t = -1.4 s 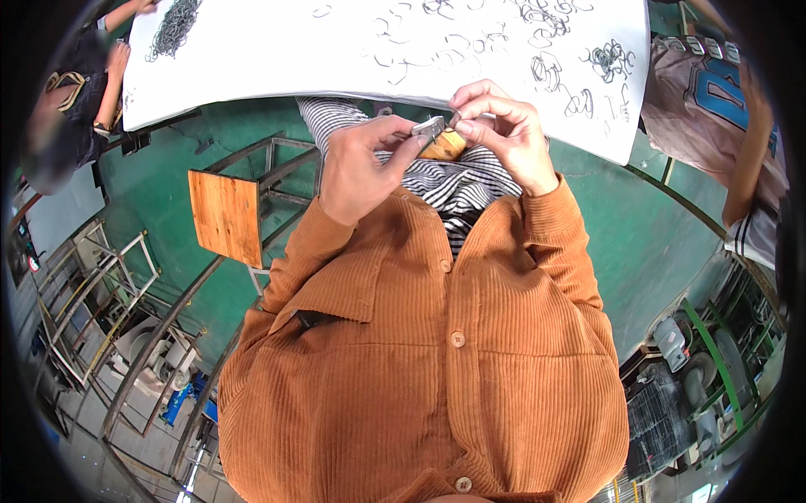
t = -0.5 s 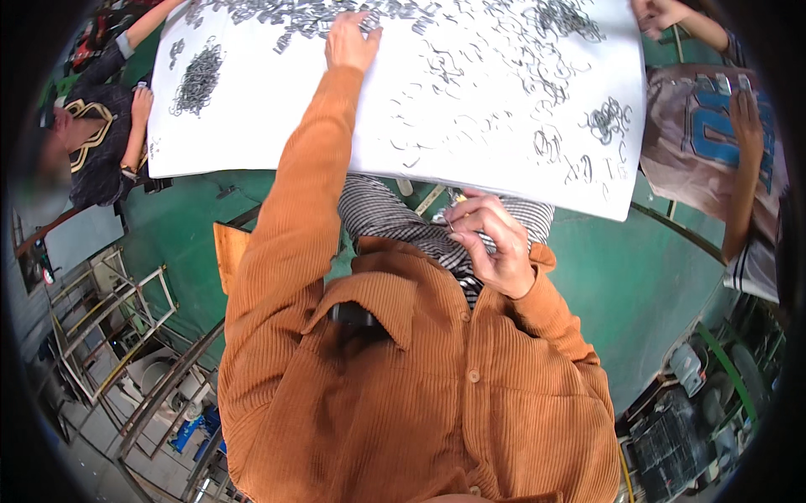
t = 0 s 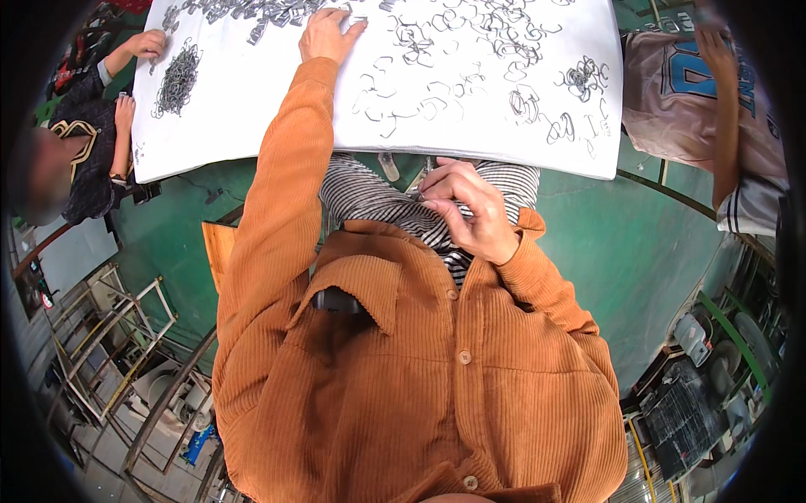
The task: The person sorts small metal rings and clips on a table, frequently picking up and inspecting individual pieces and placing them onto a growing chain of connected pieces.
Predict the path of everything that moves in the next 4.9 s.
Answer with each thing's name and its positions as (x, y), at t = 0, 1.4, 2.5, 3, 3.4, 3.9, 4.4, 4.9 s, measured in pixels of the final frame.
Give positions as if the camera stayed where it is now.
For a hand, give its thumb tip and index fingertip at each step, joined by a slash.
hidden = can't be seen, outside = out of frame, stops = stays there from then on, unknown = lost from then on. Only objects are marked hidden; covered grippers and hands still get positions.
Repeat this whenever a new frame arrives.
left hand: (357, 25)/(343, 11) (399, 192)/(400, 178) (397, 193)/(398, 179) (397, 192)/(391, 178) (356, 80)/(363, 69) (331, 43)/(333, 30) (395, 185)/(393, 170) (403, 195)/(406, 180)
right hand: (430, 201)/(432, 200) (429, 44)/(425, 37) (407, 41)/(405, 39) (420, 185)/(424, 180) (423, 192)/(428, 188) (420, 211)/(423, 209) (422, 193)/(422, 187) (462, 60)/(463, 58)

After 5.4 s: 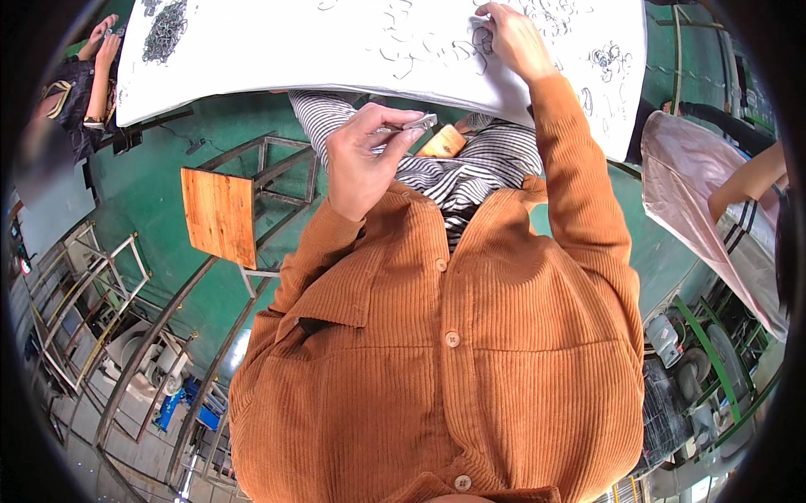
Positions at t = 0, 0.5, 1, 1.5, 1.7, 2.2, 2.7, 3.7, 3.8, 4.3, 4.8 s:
chain of metal clips and rings: (423, 122) (424, 109) (422, 121) (414, 135) (413, 132) (415, 117) (419, 112) (404, 122) (400, 123) (402, 116) (396, 115)
small silver metal clip: hidden hidden hidden outside (383, 68) (404, 105) hidden hidden hidden hidden hidden
left hand: (410, 131)/(412, 117) (408, 120)/(403, 105) (399, 3)/outside outside (374, 64)/(370, 51) (392, 117)/(392, 95) (400, 122)/(403, 103) (393, 132)/(393, 113) (389, 134)/(385, 117) (388, 131)/(380, 117) (379, 127)/(376, 120)
right hand: (482, 25)/(481, 23) (439, 115)/(442, 113) (421, 137)/(427, 132) (421, 148)/(428, 145) (419, 143)/(425, 138) (426, 133)/(433, 126) (425, 134)/(433, 124) (470, 36)/(462, 32) (454, 82)/(448, 79) (415, 129)/(418, 122) (401, 128)/(408, 117)

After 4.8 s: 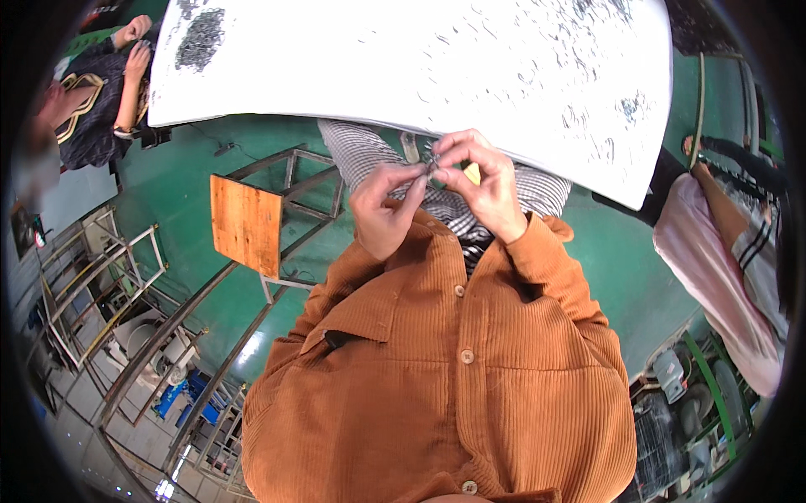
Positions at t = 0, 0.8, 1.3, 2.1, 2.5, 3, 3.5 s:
chain of metal clips and rings: (429, 163) (435, 186) (441, 173) (438, 172) (430, 171) (441, 170) (441, 166)
small silver metal clip: hidden (323, 36) (435, 161) hidden hidden hidden hidden
left hand: (412, 172)/(410, 165) (318, 47)/(320, 34) (422, 175)/(424, 155) (424, 185)/(427, 168) (417, 180)/(416, 164) (427, 186)/(425, 169) outside
right hand: (433, 177)/(440, 168) (439, 201)/(443, 196) (447, 183)/(453, 177) (467, 87)/(462, 75) (469, 156)/(466, 151) (447, 182)/(454, 177) (445, 194)/(455, 189)

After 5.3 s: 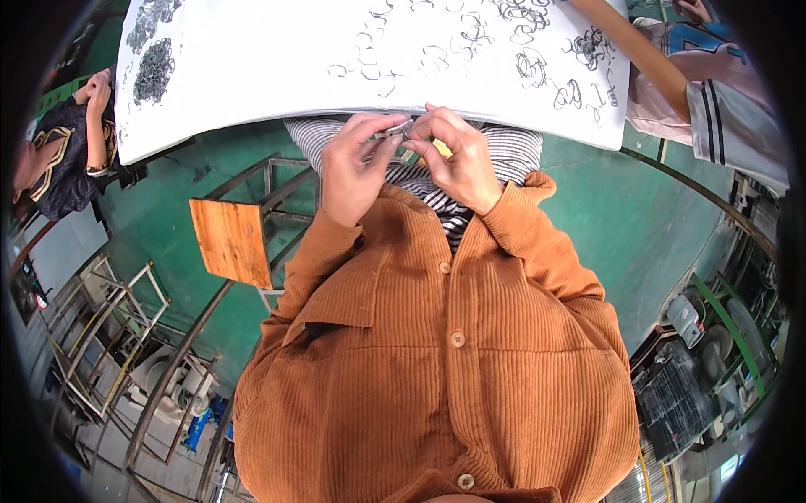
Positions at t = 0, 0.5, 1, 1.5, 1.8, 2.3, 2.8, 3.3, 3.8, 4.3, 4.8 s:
chain of metal clips and rings: (405, 130) (404, 133) (400, 136) (407, 137) (409, 137) (413, 141) (425, 160) (417, 149) (409, 137) (408, 144) (400, 140)
thin dark wire ring: hidden hidden hidden hidden hidden hidden hidden hidden hidden (432, 10) (435, 124)
left hand: (396, 138)/(401, 113) (391, 143)/(391, 127) (384, 142)/(380, 126) (392, 153)/(395, 138) (394, 155)/(397, 140) (403, 168)/(405, 148) (418, 171)/(421, 156) (410, 162)/(415, 146) (401, 154)/(401, 139) (398, 161)/(401, 145) (392, 151)/(389, 136)
right hand: (416, 142)/(417, 137) (423, 133)/(427, 122) (368, 66)/(375, 26) (449, 65)/(455, 67) (431, 34)/(436, 32) (323, 287)/(303, 271) (343, 323)/(304, 320) (443, 33)/(438, 11) outside (439, 11)/(439, 8) (443, 94)/(441, 96)

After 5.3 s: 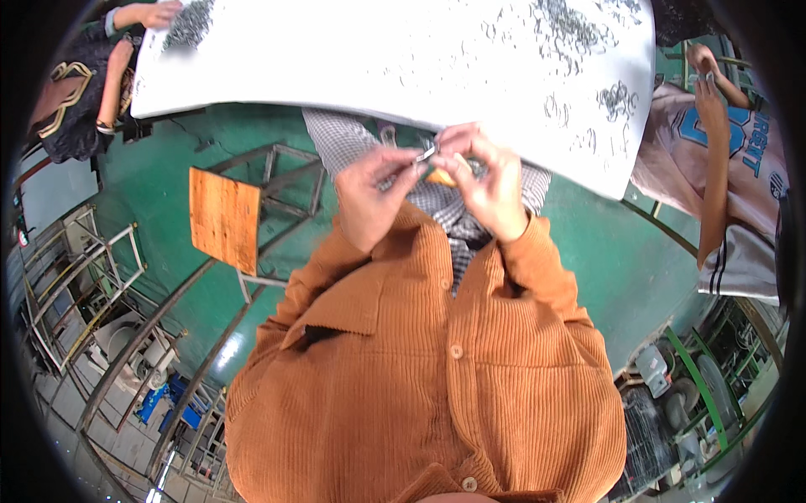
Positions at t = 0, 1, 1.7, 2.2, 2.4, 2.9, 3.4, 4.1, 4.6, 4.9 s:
chain of metal clips and rings: (427, 150) (426, 145) (427, 152) (431, 159) (425, 153) (430, 151) (429, 149) (427, 155) (443, 155) (435, 150)
small silver metal clip: hidden (410, 76) (417, 157) hidden hidden hidden hidden hidden hidden hidden
left hand: (414, 169)/(414, 154) (410, 76)/(408, 66) (406, 164)/(418, 150) (404, 178)/(410, 162) (401, 175)/(408, 161) (401, 171)/(409, 156) (407, 169)/(416, 150) (400, 172)/(406, 157) (409, 172)/(420, 157) (408, 162)/(416, 147)
right hand: (436, 161)/(442, 156) (429, 166)/(435, 164) (434, 167)/(439, 158) (501, 14)/outside (472, 41)/(489, 15) (491, 33)/(514, 14) (473, 45)/(495, 21) (428, 78)/(447, 45) (523, 44)/(525, 45) (525, 40)/(525, 34)

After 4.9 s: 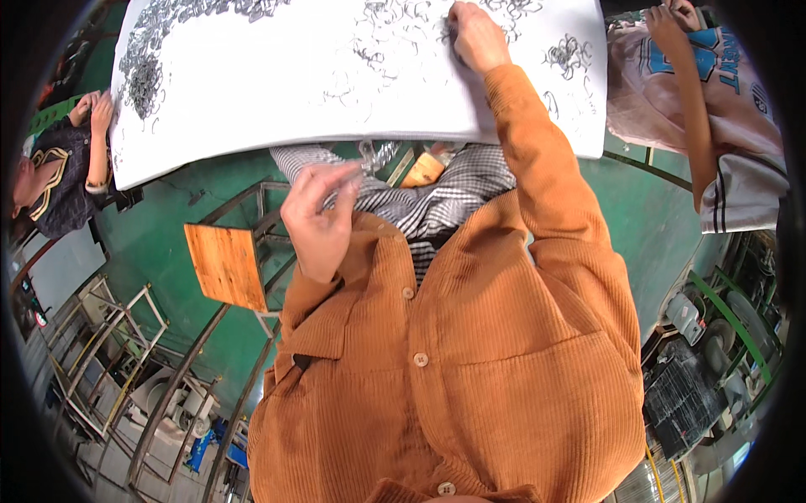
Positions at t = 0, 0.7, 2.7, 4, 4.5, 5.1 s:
chain of metal clips and rings: (375, 160) (357, 132) hidden outside (356, 491) (357, 473)
left hand: (354, 179)/(354, 162) (323, 167)/(312, 147) unknown
right hand: (454, 19)/(453, 12) (357, 141)/(352, 133) (298, 125)/(269, 128) (306, 102)/(288, 109) stops

